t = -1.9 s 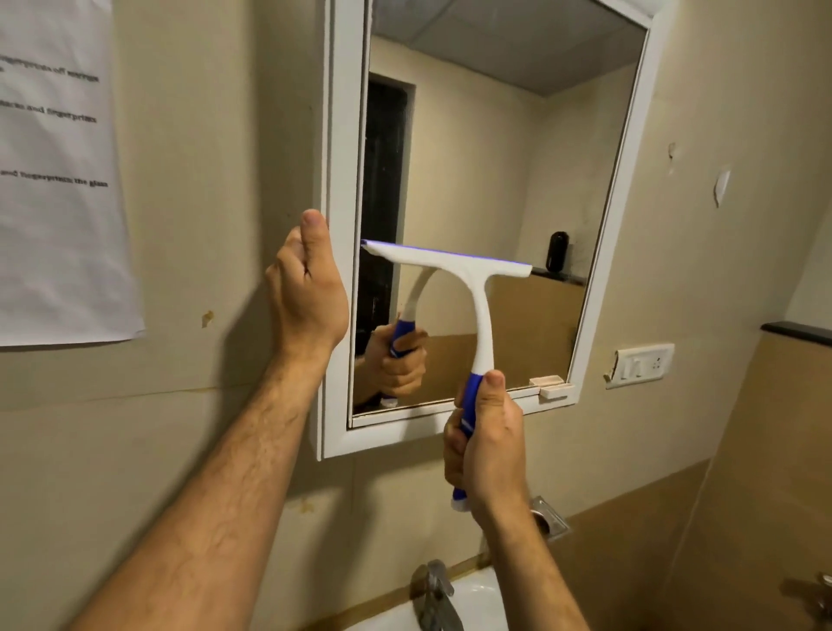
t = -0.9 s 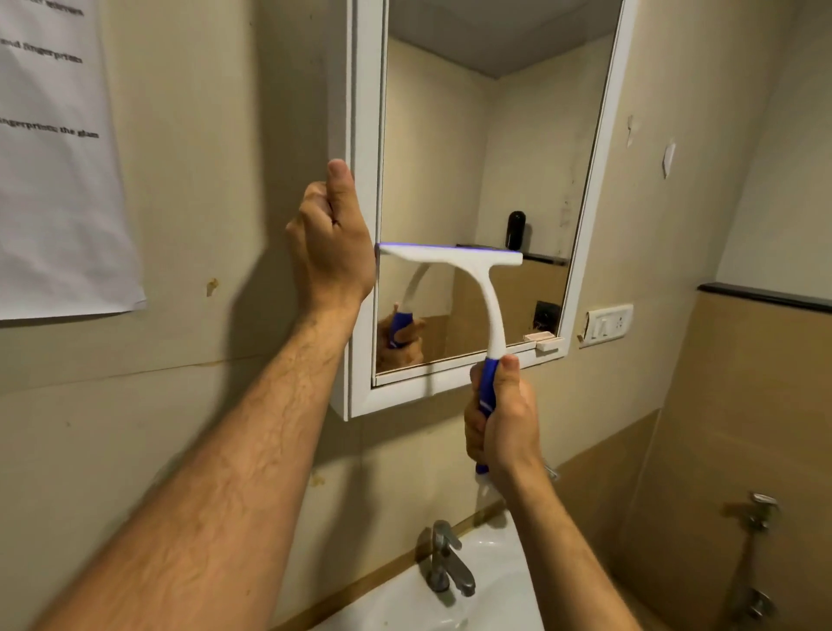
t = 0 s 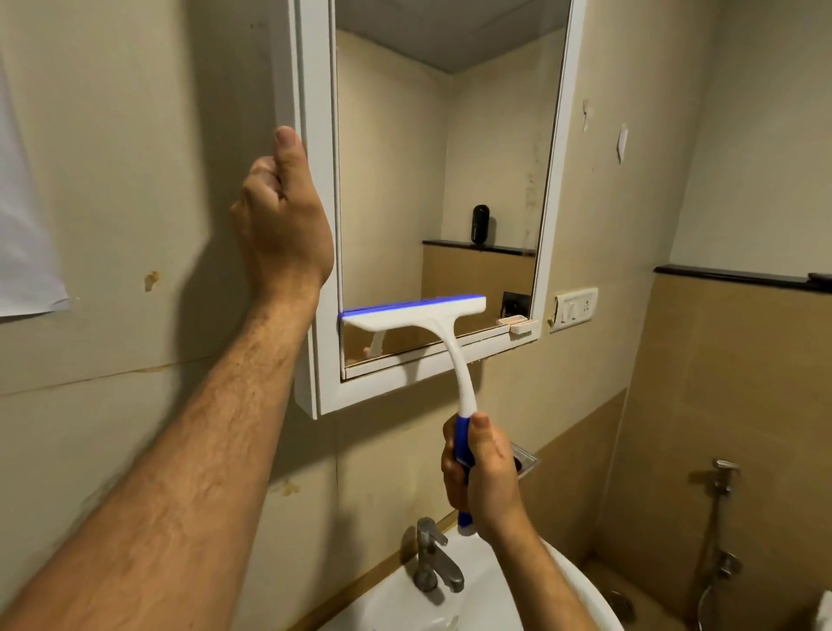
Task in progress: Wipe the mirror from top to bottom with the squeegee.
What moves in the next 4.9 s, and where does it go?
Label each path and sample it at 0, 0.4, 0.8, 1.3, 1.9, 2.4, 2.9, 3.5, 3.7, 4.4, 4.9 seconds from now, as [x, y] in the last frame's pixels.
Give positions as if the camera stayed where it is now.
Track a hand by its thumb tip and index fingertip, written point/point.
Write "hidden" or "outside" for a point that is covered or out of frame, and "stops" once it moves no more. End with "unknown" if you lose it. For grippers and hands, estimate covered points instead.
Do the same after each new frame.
white and blue squeegee: [460, 370] [462, 343] [471, 333] [508, 303] [546, 240] [546, 269] [541, 314] [529, 331] [524, 296] [530, 334] [539, 317]
left hand: [273, 134]/[298, 200] [272, 168]/[308, 225] [274, 182]/[306, 243] [272, 180]/[308, 240] [271, 181]/[300, 226] [271, 184]/[299, 229] [270, 186]/[301, 228] [272, 186]/[301, 233] [272, 186]/[299, 236] [272, 186]/[297, 246] [270, 189]/[295, 252]
right hand: [474, 410]/[445, 446] [474, 381]/[444, 420] [486, 368]/[452, 406] [521, 336]/[488, 373] [564, 262]/[530, 303] [561, 289]/[530, 332] [559, 335]/[529, 374] [545, 348]/[522, 394] [539, 319]/[513, 367] [546, 354]/[519, 402] [555, 337]/[528, 381]

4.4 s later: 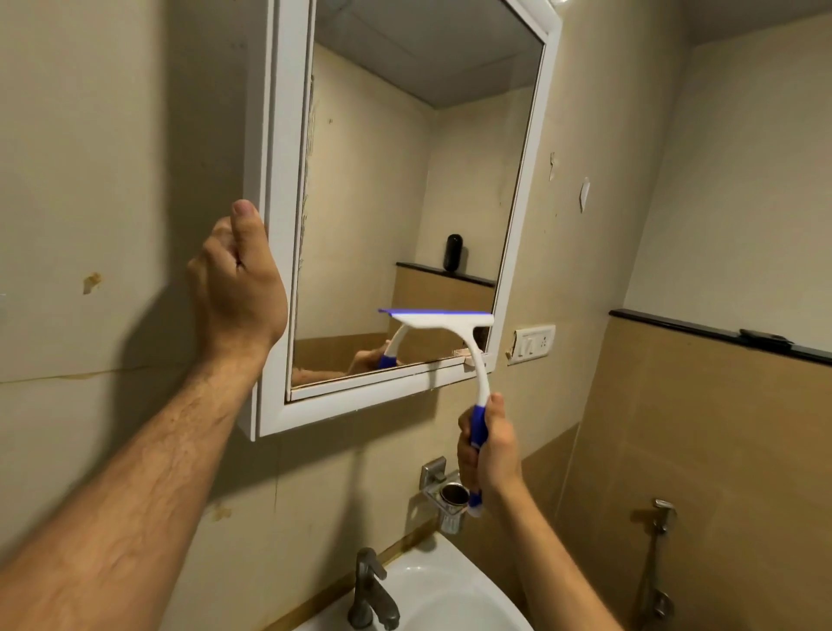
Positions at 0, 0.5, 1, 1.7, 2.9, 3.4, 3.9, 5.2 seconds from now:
white and blue squeegee: [480, 368] [490, 352] [492, 337] [490, 377] [468, 405] [440, 418] [404, 409] [412, 416]
left hand: [232, 203]/[252, 263] [229, 205]/[249, 269] [229, 207]/[253, 262] [232, 210]/[264, 261] [235, 213]/[260, 256] [235, 213]/[260, 253] [236, 212]/[270, 251] [226, 244]/[267, 269]
right hand: [493, 390]/[464, 435] [503, 374]/[475, 414] [507, 358]/[481, 398] [502, 400]/[475, 440] [484, 433]/[457, 464] [459, 442]/[430, 488] [420, 441]/[389, 489] [430, 441]/[401, 497]

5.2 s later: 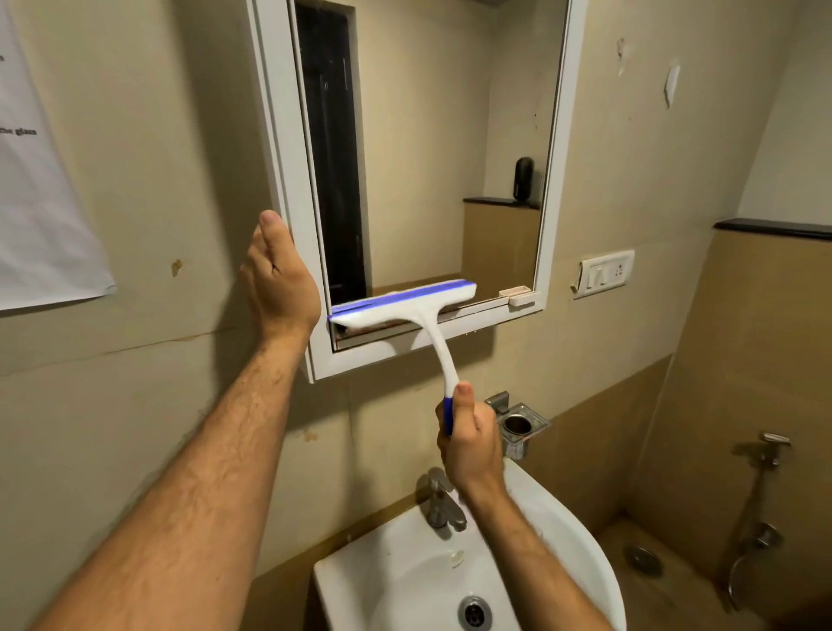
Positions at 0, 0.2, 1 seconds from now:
white and blue squeegee: [445, 358] [446, 322] [446, 384]
left hand: [260, 223]/[301, 237] [263, 219]/[304, 232] [263, 217]/[287, 224]
right hand: [461, 380]/[439, 427] [460, 351]/[437, 394] [463, 409]/[449, 459]

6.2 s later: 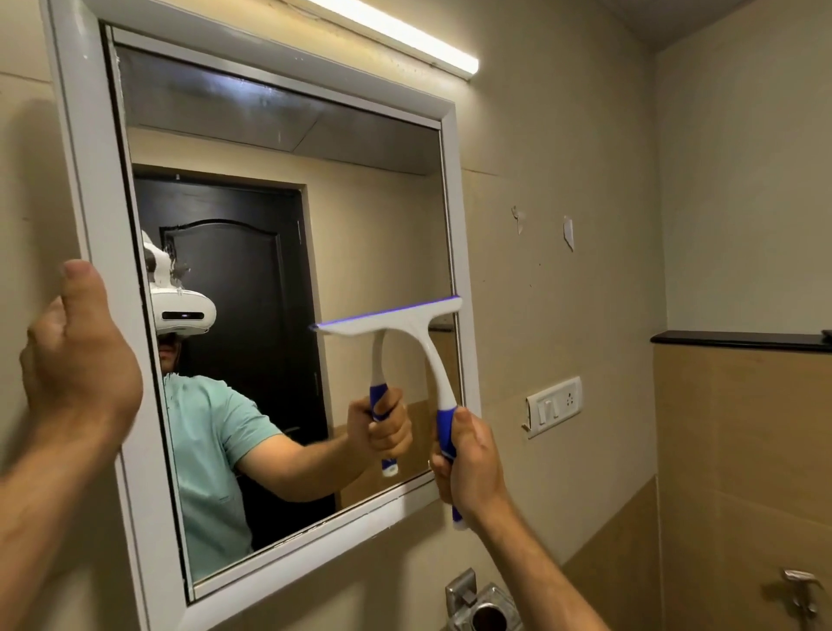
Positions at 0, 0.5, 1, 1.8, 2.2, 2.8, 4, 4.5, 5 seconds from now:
white and blue squeegee: [437, 368] [431, 369] [424, 358] [446, 476] [434, 449] [445, 470] [456, 515] [359, 181] [364, 334]
right hand: [456, 405]/[432, 437] [449, 405]/[426, 435] [442, 399]/[417, 424] [463, 517]/[442, 546] [454, 493]/[432, 514] [466, 512]/[438, 542] [478, 561]/[457, 594] [376, 219]/[344, 261] [382, 375]/[348, 409]

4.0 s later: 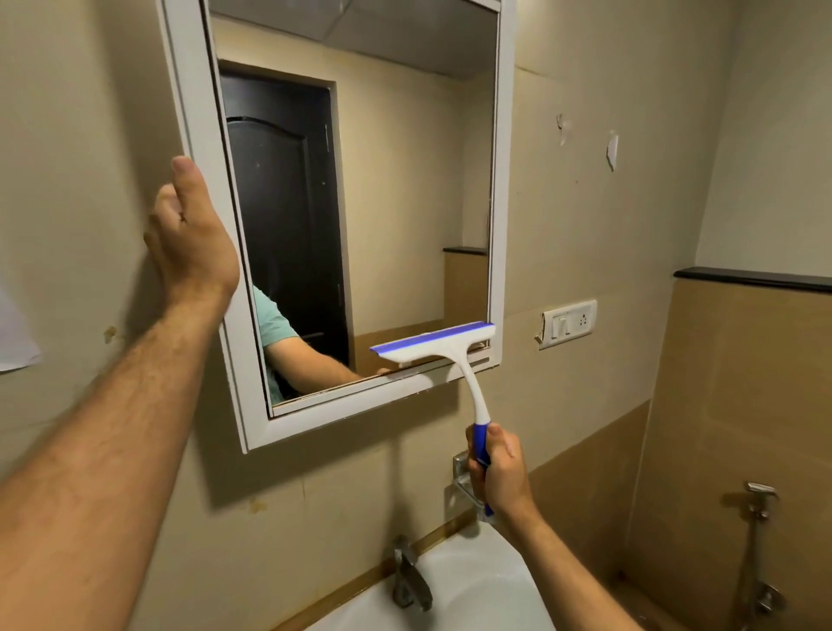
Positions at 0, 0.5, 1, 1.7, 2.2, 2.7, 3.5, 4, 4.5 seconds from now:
white and blue squeegee: [474, 388] [423, 63] [413, 220] [357, 119] [367, 227] [373, 306] [474, 103] [465, 272] [386, 256]
left hand: [171, 163]/[211, 211] [172, 163]/[214, 200] [174, 161]/[207, 203] [176, 158]/[208, 194] [178, 161]/[210, 194] [164, 168]/[178, 175] [164, 169]/[179, 178] stops
right hand: [490, 422]/[470, 443] [435, 104]/[401, 147] [426, 258]/[396, 285] [372, 169]/[328, 211] [381, 267]/[345, 281] [389, 345]/[360, 366] [491, 136]/[459, 170] [477, 308]/[451, 332] [401, 298]/[368, 319]

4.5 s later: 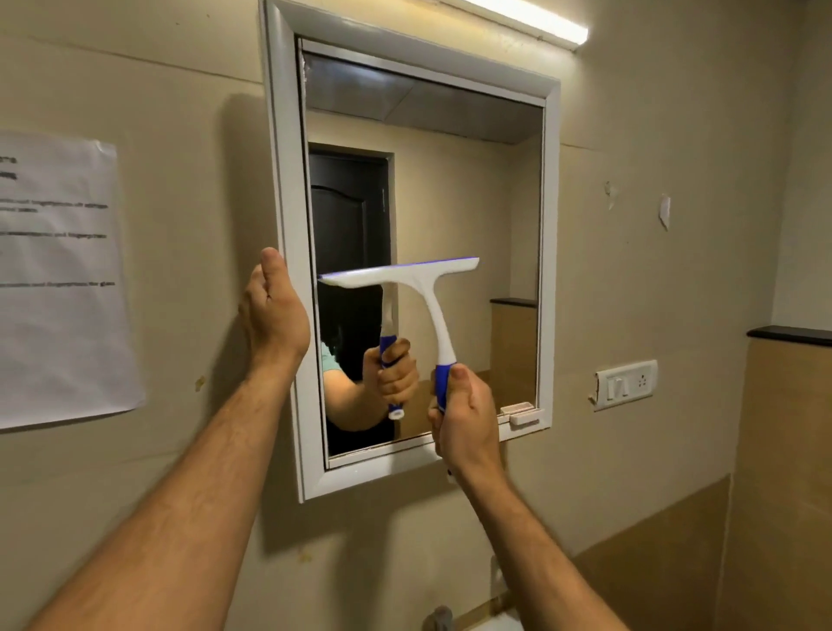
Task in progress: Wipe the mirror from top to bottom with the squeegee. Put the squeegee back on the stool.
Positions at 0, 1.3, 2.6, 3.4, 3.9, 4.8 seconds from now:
white and blue squeegee: [439, 324] [428, 454] [510, 367] [528, 417] [525, 469] [317, 627]
left hand: [261, 252]/[271, 258] [265, 359]/[270, 363] [263, 358]/[266, 364] [258, 359]/[264, 363] [265, 365]/[266, 366] outside
right hand: [452, 362]/[421, 382] [442, 498]/[421, 518] [523, 403]/[506, 419] [543, 453]/[525, 477] [546, 507]/[526, 531] outside

